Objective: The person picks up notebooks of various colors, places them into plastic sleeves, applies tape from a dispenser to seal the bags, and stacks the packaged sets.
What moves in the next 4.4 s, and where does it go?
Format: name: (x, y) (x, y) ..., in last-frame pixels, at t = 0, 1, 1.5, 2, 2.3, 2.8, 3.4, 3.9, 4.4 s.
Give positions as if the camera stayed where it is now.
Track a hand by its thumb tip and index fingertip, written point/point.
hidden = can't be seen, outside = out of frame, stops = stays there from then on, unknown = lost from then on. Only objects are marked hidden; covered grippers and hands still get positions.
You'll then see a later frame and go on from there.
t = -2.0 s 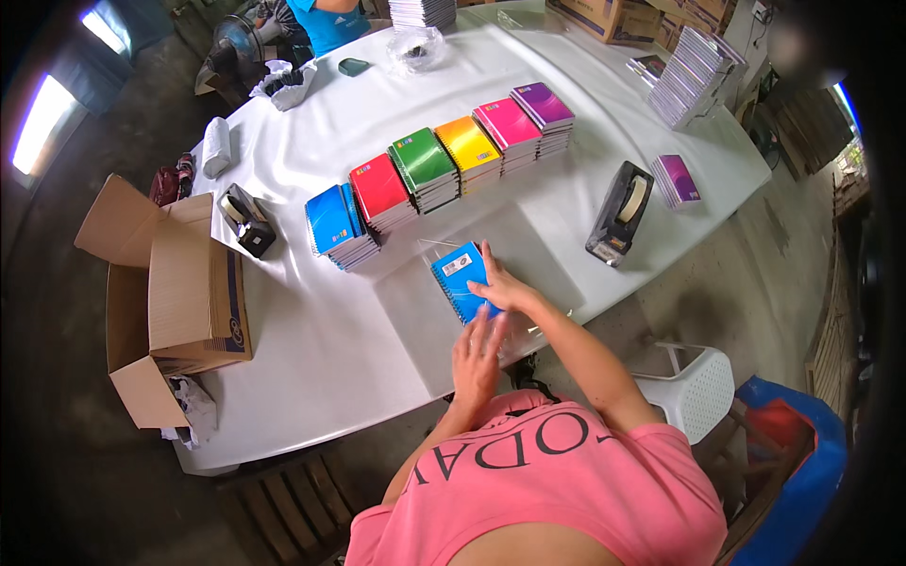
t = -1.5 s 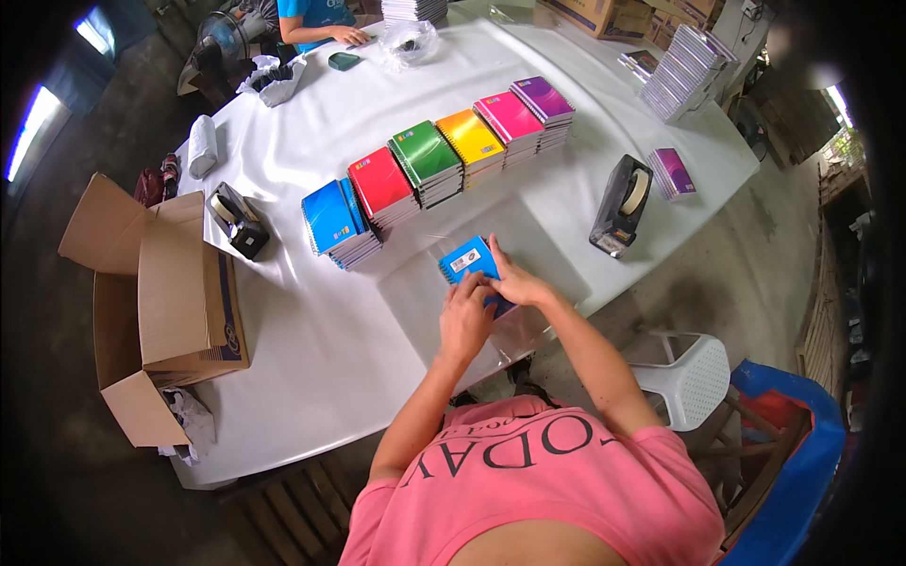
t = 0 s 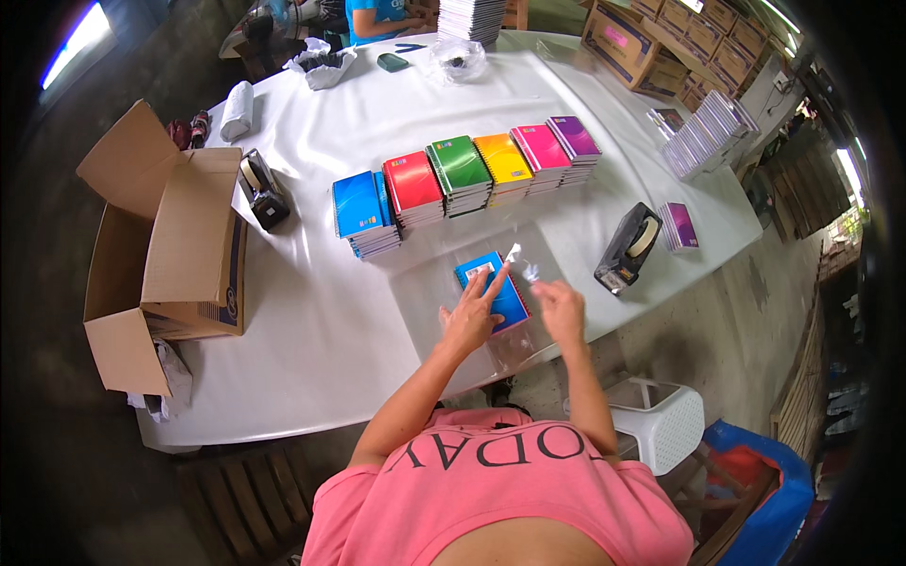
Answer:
plastic-wrapped set of spiral notebooks: (493, 293) (489, 295) (491, 295) (495, 293) (495, 295) (494, 296) (496, 298) (481, 314) (484, 297)
left hand: (503, 322)/(505, 269) (500, 329)/(494, 293) (513, 323)/(485, 272) (495, 303)/(489, 280) (495, 309)/(485, 271) (491, 307)/(483, 270) (491, 308)/(474, 261) (514, 351)/(427, 301) (478, 342)/(432, 303)
right hand: (537, 294)/(536, 292) (503, 296)/(466, 279) (505, 297)/(501, 289) (500, 307)/(460, 258) (629, 261)/(651, 263) (626, 284)/(621, 281) (477, 292)/(485, 225) (490, 329)/(505, 259) (498, 324)/(527, 258)

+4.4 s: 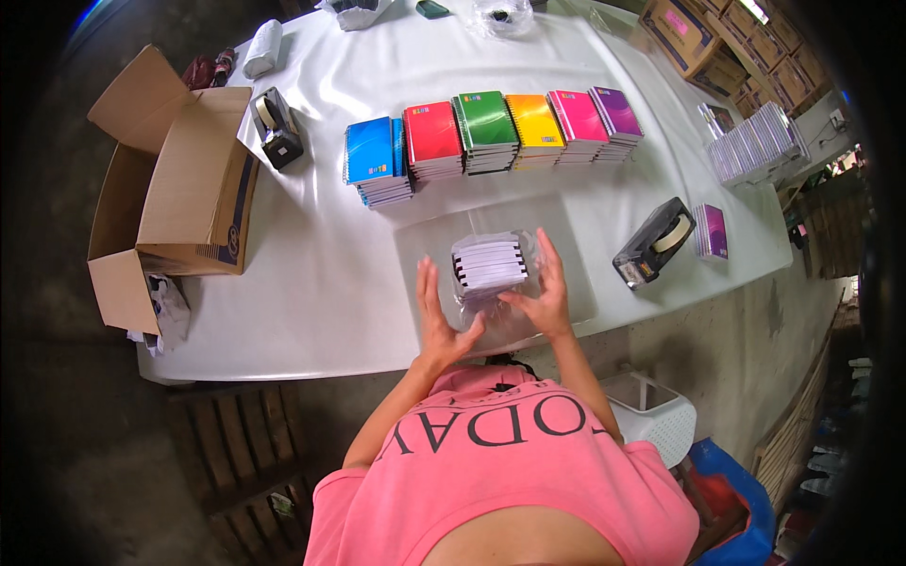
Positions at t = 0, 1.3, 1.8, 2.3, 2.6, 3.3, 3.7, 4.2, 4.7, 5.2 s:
left hand: (477, 313)/(431, 266) (454, 319)/(491, 272) (450, 324)/(495, 277) (438, 326)/(498, 284) (443, 325)/(500, 284) (474, 239)/(472, 219) (477, 217)/(482, 191) (486, 258)/(485, 235) (480, 293)/(493, 272) (476, 291)/(490, 269)
right hand: (501, 297)/(545, 232) (559, 286)/(566, 251) (661, 260)/(654, 255) (515, 266)/(501, 197) (507, 252)/(508, 181) (498, 257)/(495, 227) (502, 257)/(493, 243) (501, 254)/(499, 242) (641, 254)/(653, 240) (661, 260)/(650, 252)

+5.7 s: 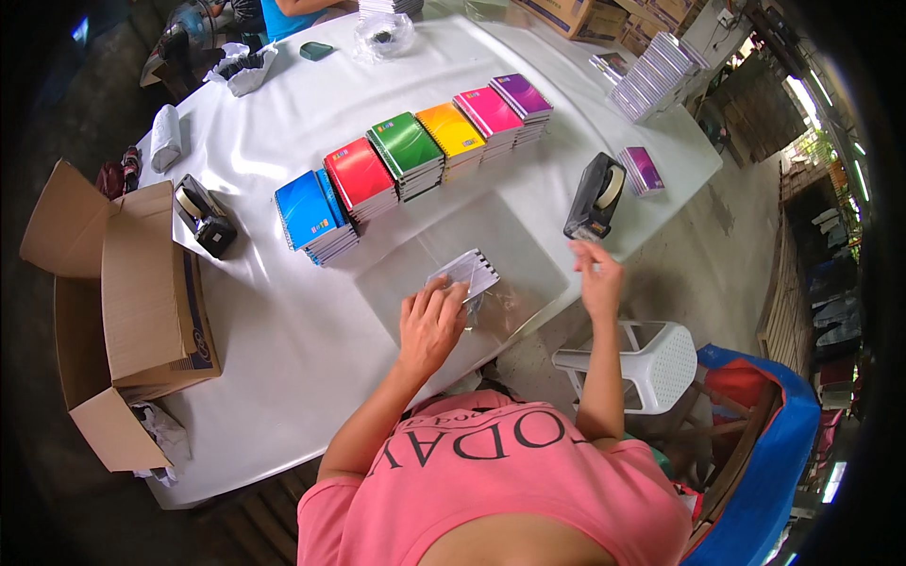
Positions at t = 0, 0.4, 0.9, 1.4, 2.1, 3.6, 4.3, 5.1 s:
plastic-wrapped set of spiral notebooks: (464, 280) (467, 281) (484, 269) (457, 299) stops
left hand: (458, 310)/(463, 285) (463, 313)/(464, 277) (480, 289)/(436, 222) (468, 332)/(432, 285) (454, 363)/(427, 312) (426, 349)/(471, 298) (425, 364)/(476, 304) (461, 278)/(424, 236)
right hand: (578, 245)/(571, 246) (469, 290)/(471, 318) (448, 347)/(441, 334) (493, 320)/(472, 267) (490, 332)/(469, 302) (607, 218)/(600, 211) (498, 275)/(467, 207) (452, 303)/(456, 234)

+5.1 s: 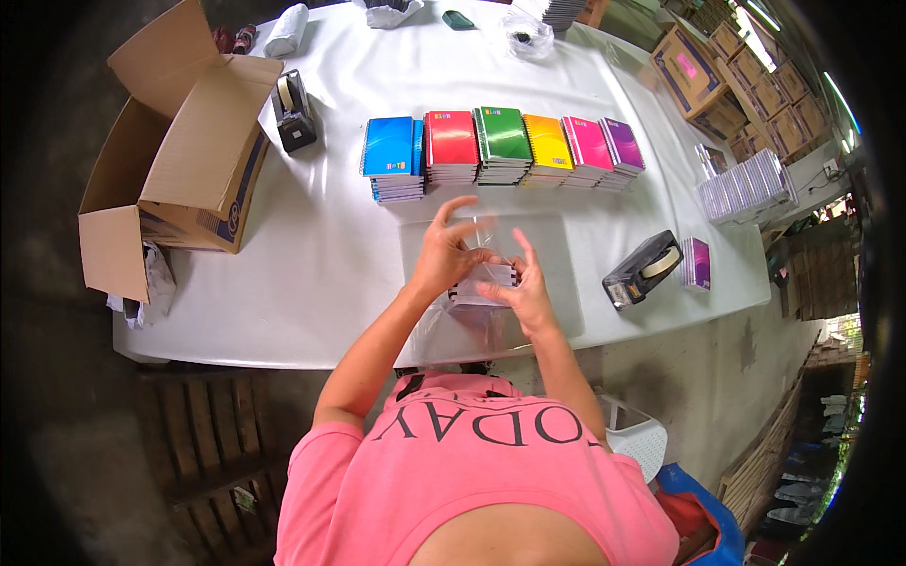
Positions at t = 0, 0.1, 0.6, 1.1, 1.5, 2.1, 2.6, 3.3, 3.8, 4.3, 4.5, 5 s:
plastic-wrapped set of spiral notebooks: (483, 284) (481, 282) (483, 283) (483, 287) (476, 289) (491, 287) (489, 287) (488, 283) (489, 287) (669, 324) (718, 282) (699, 260)
left hand: (497, 270)/(483, 218) (490, 288)/(462, 210) (489, 288)/(456, 215) (483, 271)/(475, 262) (467, 277)/(475, 259) (469, 308)/(483, 288) (469, 309)/(483, 289) (474, 311)/(479, 281) (473, 323)/(488, 278) (517, 315)/(505, 259) (465, 311)/(432, 279) (463, 304)/(427, 273)
right hand: (479, 289)/(510, 233) (487, 280)/(500, 234) (493, 242)/(488, 228) (486, 275)/(488, 264) (486, 279)/(486, 272) (640, 294)/(639, 291) (638, 298)/(626, 292) (506, 282)/(485, 303) (492, 333)/(490, 354) (678, 346)/(693, 307) (723, 294)/(725, 277) (710, 263)/(715, 257)

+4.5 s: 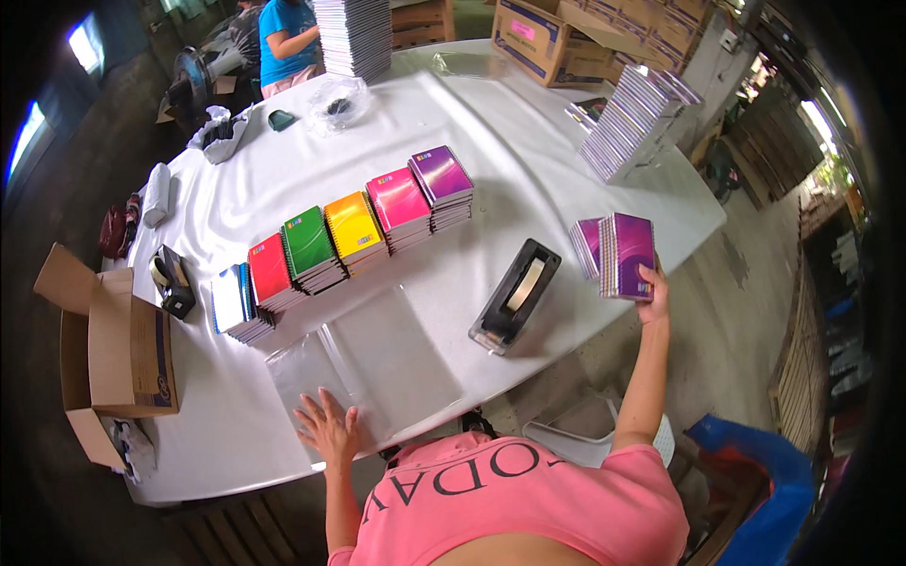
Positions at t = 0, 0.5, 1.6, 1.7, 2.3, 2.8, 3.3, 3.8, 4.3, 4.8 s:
plastic-wrapped set of spiral notebooks: (627, 256) (606, 234) (590, 236) stops
bunch of assorted-color spiral notebooks: hidden hidden (214, 280) (207, 294) (239, 358) (247, 344) (253, 399) (271, 367) (280, 362) (284, 356)
left hand: (357, 408)/(320, 390) (351, 403)/(312, 386) (181, 343)/(214, 329) (177, 341)/(214, 322) (232, 369)/(244, 352) (222, 340)/(248, 328) (238, 379)/(275, 357) (254, 390)/(266, 350) (265, 385)/(269, 338) (269, 380)/(277, 336)
right hand: (637, 269)/(638, 243) (620, 232)/(629, 218) (224, 299)/(212, 272) (228, 331)/(205, 298) (296, 278)/(282, 269) (219, 310)/(203, 302) (251, 368)/(225, 387) (341, 267)/(320, 259) (350, 275)/(330, 253) (338, 230)/(337, 219)

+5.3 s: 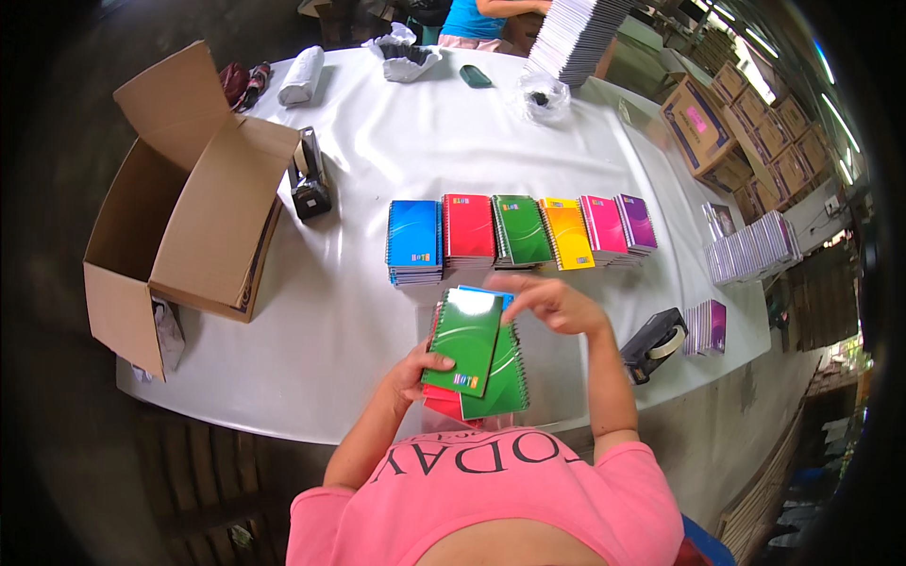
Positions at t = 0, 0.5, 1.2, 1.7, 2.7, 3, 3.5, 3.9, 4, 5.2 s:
bunch of assorted-color spiral notebooks: (470, 350) (487, 343) (480, 327) (468, 318) (474, 312) (471, 310) (471, 334) (473, 377) (471, 385) (510, 381)
left hand: (450, 362)/(472, 334) (468, 362)/(481, 333) (470, 345)/(477, 314) (450, 325)/(458, 302) (464, 325)/(470, 302) (470, 323)/(471, 301) (457, 344)/(460, 321) (438, 365)/(474, 359) (443, 381)/(473, 367) (518, 411)/(497, 352)
right hand: (529, 316)/(511, 305) (577, 263)/(564, 222) (594, 227)/(593, 220) (550, 317)/(552, 293) (597, 262)/(602, 242) (524, 330)/(519, 302) (645, 261)/(651, 247) (533, 350)/(497, 345) (539, 367)/(506, 354) (504, 408)/(524, 350)

